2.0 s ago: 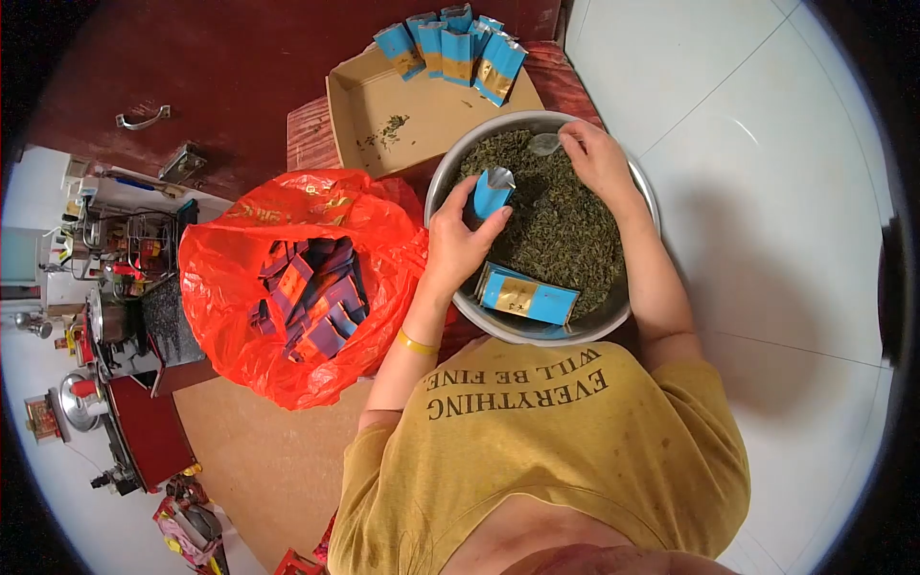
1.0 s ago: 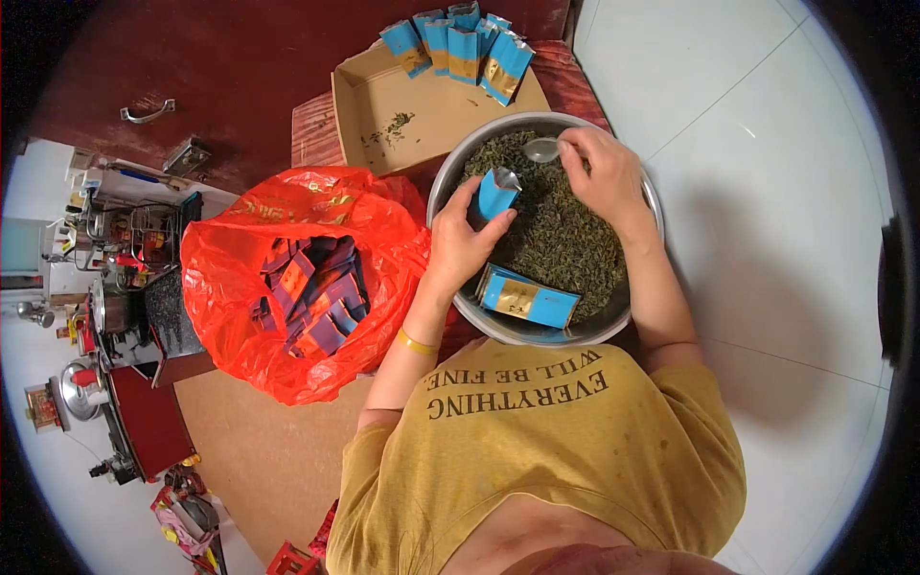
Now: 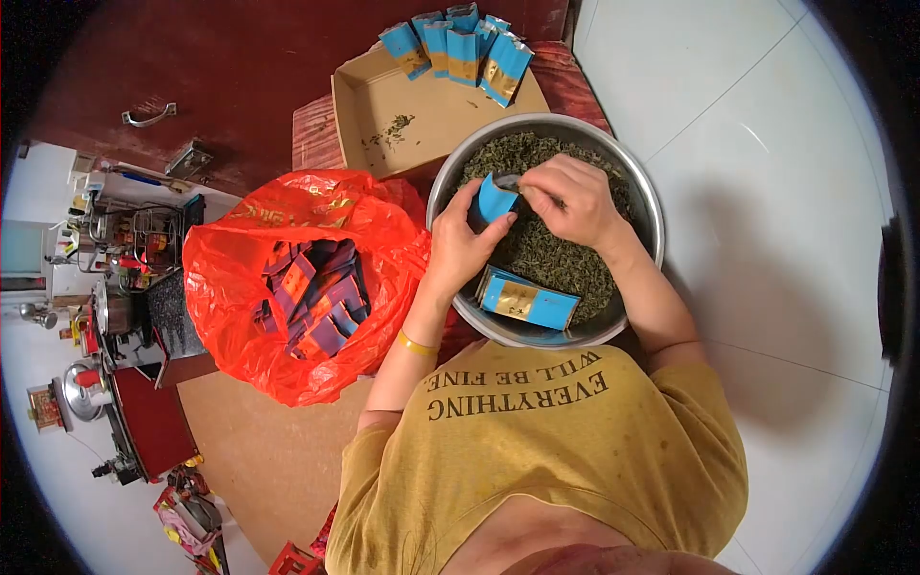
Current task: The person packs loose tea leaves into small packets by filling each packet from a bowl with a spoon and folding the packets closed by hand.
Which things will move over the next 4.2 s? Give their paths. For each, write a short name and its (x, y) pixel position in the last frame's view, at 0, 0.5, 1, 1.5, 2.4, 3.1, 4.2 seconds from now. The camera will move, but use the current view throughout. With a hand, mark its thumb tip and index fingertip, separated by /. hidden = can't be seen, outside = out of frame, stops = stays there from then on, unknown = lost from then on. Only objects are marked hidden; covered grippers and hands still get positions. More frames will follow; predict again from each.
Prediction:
clear plastic spoon: (513, 181) (537, 180) (509, 195) (520, 174) (504, 194) (557, 170) (557, 170)
blue and gold tea packet: (496, 200) (498, 198) (494, 202) (494, 201) (493, 202) (495, 211) (497, 147)
left hand: (510, 218)/(481, 179) (511, 218)/(485, 182) (511, 219)/(485, 183) (509, 219)/(482, 183) (510, 219)/(479, 181) (513, 227)/(477, 167) (492, 199)/(489, 190)
right hand: (527, 185)/(530, 179) (547, 156)/(545, 163) (516, 197)/(517, 193) (551, 167)/(550, 165) (516, 196)/(517, 192) (521, 214)/(516, 199) (522, 119)/(522, 106)

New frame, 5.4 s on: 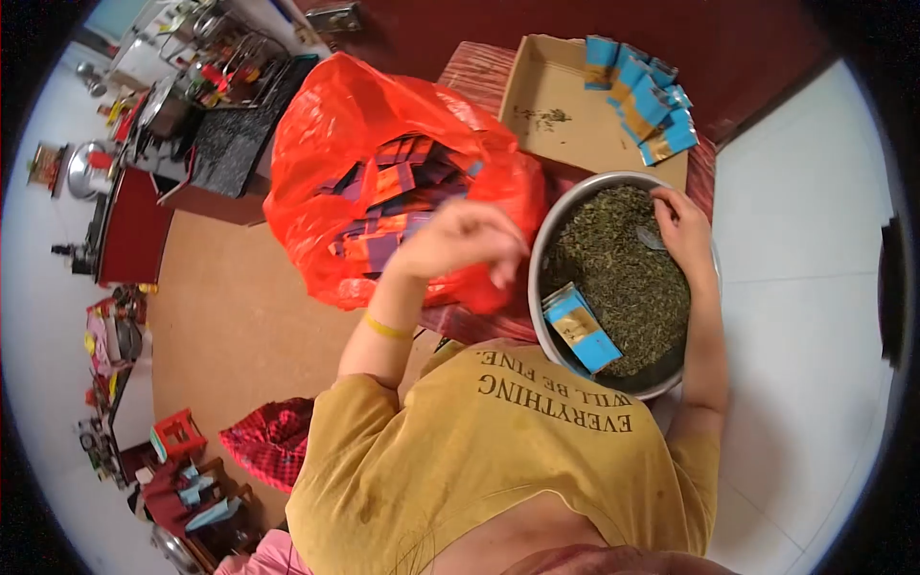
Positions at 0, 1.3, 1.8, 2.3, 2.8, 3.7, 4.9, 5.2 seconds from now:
clear plastic spoon: (653, 236) (654, 236) (654, 236) (654, 237) (658, 251) (655, 245) (695, 257) (695, 257)
stack of empty blue and gold packets: hidden hidden (455, 161) (448, 211) (621, 328) (607, 349) (601, 327) (601, 327)
blue and gold tea packet: hidden hidden hidden hidden hidden (609, 329) (618, 228) (614, 234)
left hand: (507, 245)/(519, 249) (437, 185)/(436, 140) (419, 145)/(427, 138) (396, 248)/(421, 212) (584, 358)/(629, 335) (590, 342)/(624, 308) (613, 235)/(626, 204) (611, 242)/(621, 209)
right hand: (659, 201)/(657, 190) (662, 206)/(658, 198) (659, 207)/(657, 199) (659, 205)/(657, 196) (674, 220)/(670, 211) (653, 239)/(650, 227) (644, 225)/(624, 210) (642, 239)/(621, 215)

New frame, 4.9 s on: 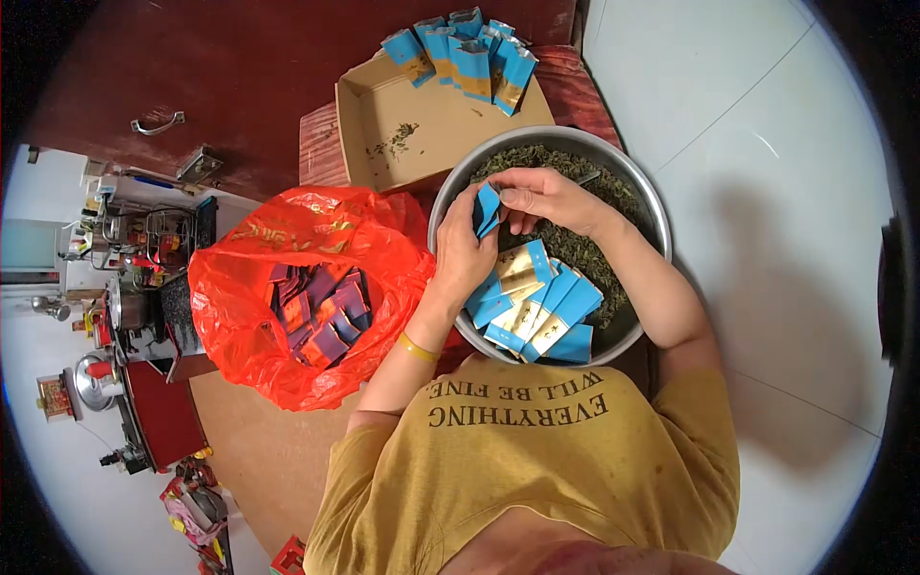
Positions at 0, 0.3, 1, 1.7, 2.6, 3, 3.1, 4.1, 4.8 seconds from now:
clear plastic spoon: (582, 180) (582, 180) (582, 180) (582, 180) (557, 152) (541, 164) (541, 173) (548, 156) (548, 160)
blue and gold tea packet: (487, 210) (488, 217) (505, 216) (494, 220) (481, 208) (492, 210) (493, 211) (486, 208) (496, 211)
left hand: (491, 217)/(482, 182) (495, 223)/(483, 188) (518, 235)/(500, 181) (508, 229)/(491, 186) (496, 224)/(461, 176) (508, 226)/(470, 176) (509, 226)/(469, 174) (505, 225)/(465, 174) (511, 226)/(473, 171)
right hand: (502, 194)/(483, 189) (510, 207)/(482, 197) (507, 202)/(512, 210) (503, 202)/(518, 206) (573, 148)/(576, 140) (533, 156)/(534, 161) (538, 151)/(541, 164) (560, 139)/(567, 139) (567, 127)/(560, 142)

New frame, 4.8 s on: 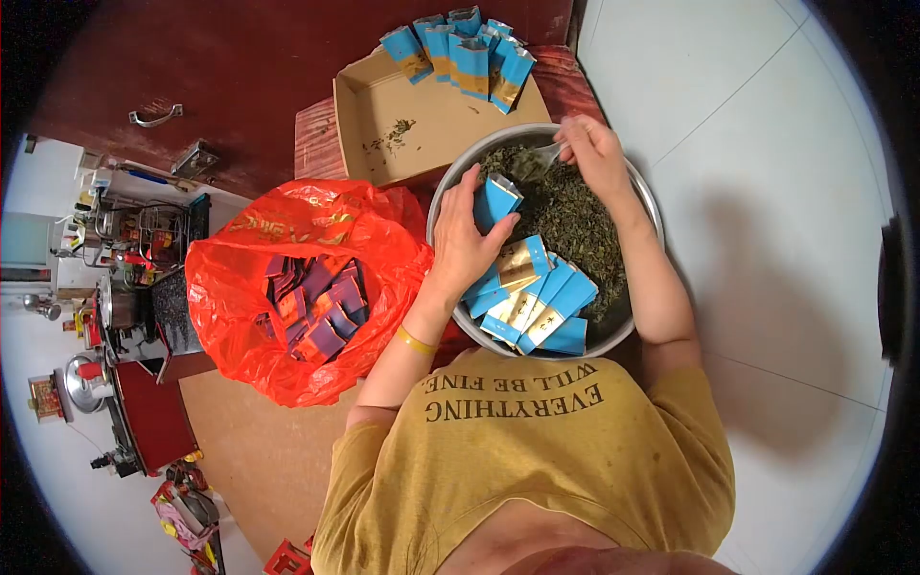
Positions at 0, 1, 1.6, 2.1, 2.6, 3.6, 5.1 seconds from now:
clear plastic spoon: (546, 154) (550, 157) (545, 154) (545, 156) (556, 163) (577, 178) (577, 178)
blue and gold tea packet: (496, 203) (494, 203) (492, 204) (492, 203) (490, 210) (474, 216) (502, 211)
left hand: (510, 218)/(474, 164) (510, 217)/(471, 164) (508, 217)/(469, 163) (507, 216)/(465, 164) (510, 219)/(472, 162) (481, 211)/(444, 169) (491, 211)/(488, 221)
right hand: (565, 123)/(557, 138) (560, 128)/(559, 142) (561, 129)/(566, 135) (563, 126)/(559, 141) (512, 188)/(515, 183) (504, 218)/(495, 199) (537, 190)/(527, 178)

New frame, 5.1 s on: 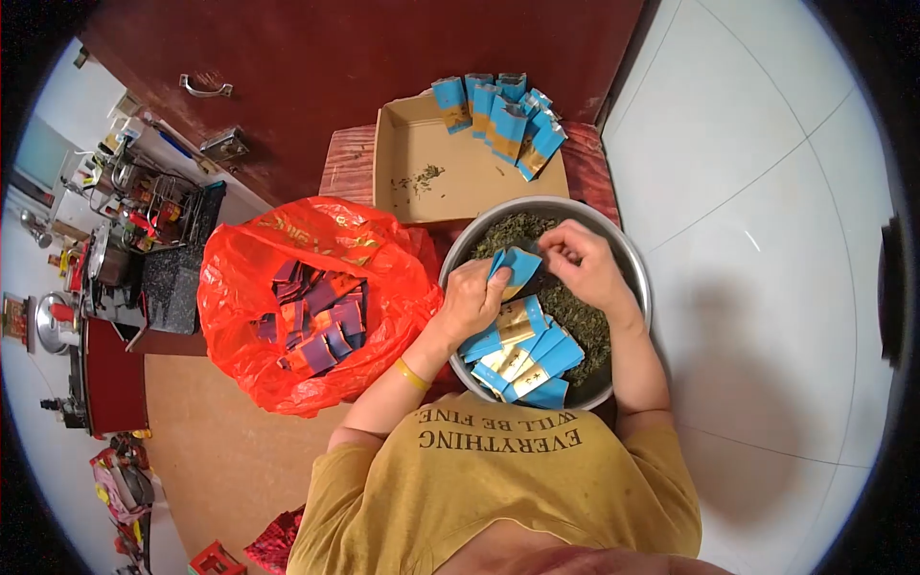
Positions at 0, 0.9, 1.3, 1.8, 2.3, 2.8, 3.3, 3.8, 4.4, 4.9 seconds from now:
blue and gold tea packet: (515, 270) (537, 151) stops
blue and gold tea packet: hidden hidden (511, 315) (536, 313) (520, 282) (505, 242) (491, 274) (498, 268) (518, 263) (516, 270)
left hand: (506, 268)/(500, 277) (516, 267)/(515, 262) (530, 316)/(518, 302) (529, 342)/(537, 286) (522, 298)/(515, 252) (498, 272)/(468, 215) (474, 259)/(480, 235) (493, 263)/(486, 231) (524, 293)/(498, 230) (516, 290)/(509, 241)
right hand: (549, 257)/(542, 245) (555, 142)/(559, 140) (561, 147)/(566, 136) (538, 252)/(532, 246) (527, 262)/(519, 258) (538, 233)/(529, 223) (518, 268)/(515, 262) (521, 265)/(519, 252) (525, 266)/(536, 261) (521, 284)/(534, 277)

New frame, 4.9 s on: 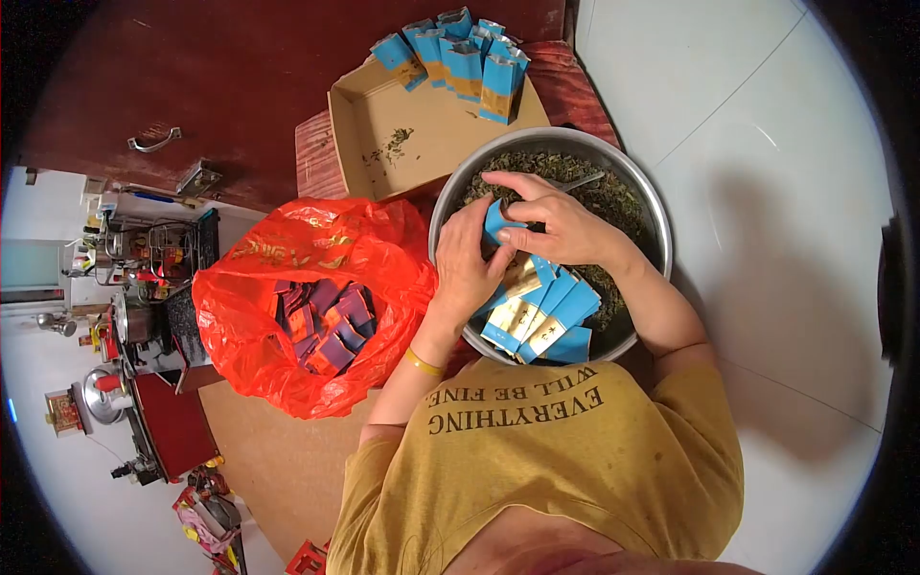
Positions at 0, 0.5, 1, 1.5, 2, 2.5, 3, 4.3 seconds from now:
clear plastic spoon: (575, 183) (575, 183) (556, 187) (554, 156) (538, 174) (557, 161) (535, 189) (522, 190)
blue and gold tea packet: (502, 224) (502, 220) (488, 212) (482, 209) (476, 206) (492, 210) (503, 218) (495, 216)
left hand: (510, 244)/(486, 194) (511, 243)/(483, 195) (507, 237)/(466, 193) unknown
right hand: (509, 239)/(524, 228) (513, 237)/(507, 215) (580, 184)/(582, 181) (570, 161)/(569, 152) (542, 180)/(539, 175) (565, 129)/(562, 148) (541, 166)/(546, 171) (549, 158)/(544, 168)

